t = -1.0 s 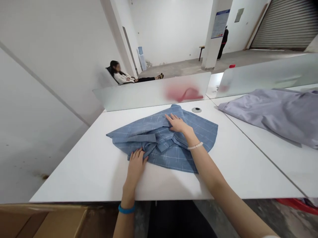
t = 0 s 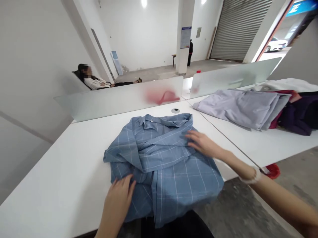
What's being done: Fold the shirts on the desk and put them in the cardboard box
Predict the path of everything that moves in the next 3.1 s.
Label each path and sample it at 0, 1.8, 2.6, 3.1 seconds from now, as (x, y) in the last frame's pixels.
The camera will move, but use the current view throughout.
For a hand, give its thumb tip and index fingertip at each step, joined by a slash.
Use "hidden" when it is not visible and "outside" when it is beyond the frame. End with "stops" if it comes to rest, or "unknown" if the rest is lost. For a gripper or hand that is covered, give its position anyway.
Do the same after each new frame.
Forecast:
blue checked shirt: (161, 162) (150, 147) (148, 152) (151, 151)
left hand: (133, 180)/(134, 173) (128, 155)/(128, 150) (130, 160)/(128, 151) (126, 165)/(124, 158)
right hand: (189, 142)/(184, 135) (123, 157)/(117, 156) (151, 126)/(152, 120) (234, 125)/(223, 126)

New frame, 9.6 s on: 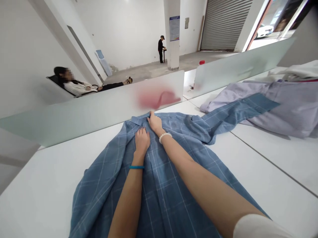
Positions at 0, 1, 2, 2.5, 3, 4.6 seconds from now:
blue checked shirt: (158, 182) (159, 182) (161, 178) (161, 195) (157, 209) outside
left hand: (147, 132)/(145, 127) (121, 137)/(115, 135) unknown
right hand: (148, 118)/(150, 115) (143, 125)/(140, 122) (143, 126)/(141, 124) (150, 161)/(144, 152) outside outside/(178, 192)

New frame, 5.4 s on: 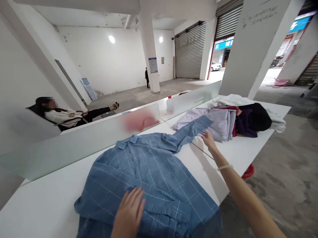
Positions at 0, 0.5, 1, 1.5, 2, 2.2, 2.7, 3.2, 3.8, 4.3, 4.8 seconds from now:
blue checked shirt: (142, 188) (146, 190) (141, 202) (141, 201) (143, 201) (143, 202) (147, 214) (146, 217) (150, 228) (142, 216) (134, 203)
left hand: (140, 204)/(142, 192) (168, 214)/(165, 193) unknown
right hand: (200, 135)/(199, 133) (199, 114)/(197, 115) (160, 236)/outside (160, 232)/outside (160, 165)/(158, 155) (160, 165)/(157, 157) (182, 180)/(176, 175) (230, 234)/(228, 224) (225, 237)/(220, 237) unknown

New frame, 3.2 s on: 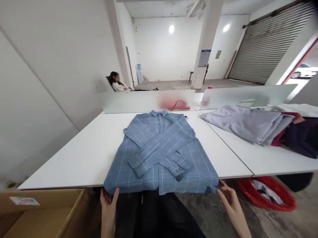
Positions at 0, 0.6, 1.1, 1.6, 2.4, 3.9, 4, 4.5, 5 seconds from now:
blue checked shirt: (160, 151) (160, 157) (159, 145) (158, 134) (156, 139) (171, 153) (171, 153) (148, 148) (145, 151)
left hand: (118, 187)/(108, 184) (118, 197)/(116, 199) unknown
right hand: (218, 192)/(220, 190) (213, 190)/(208, 193) unknown

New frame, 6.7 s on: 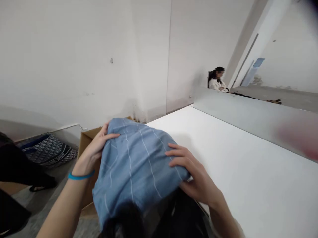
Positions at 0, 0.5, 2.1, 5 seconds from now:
blue checked shirt: (137, 165) (118, 162) stops
left hand: (119, 133)/(117, 122) (103, 158)/(99, 153) unknown
right hand: (177, 176)/(169, 170) (134, 165)/(131, 163) unknown

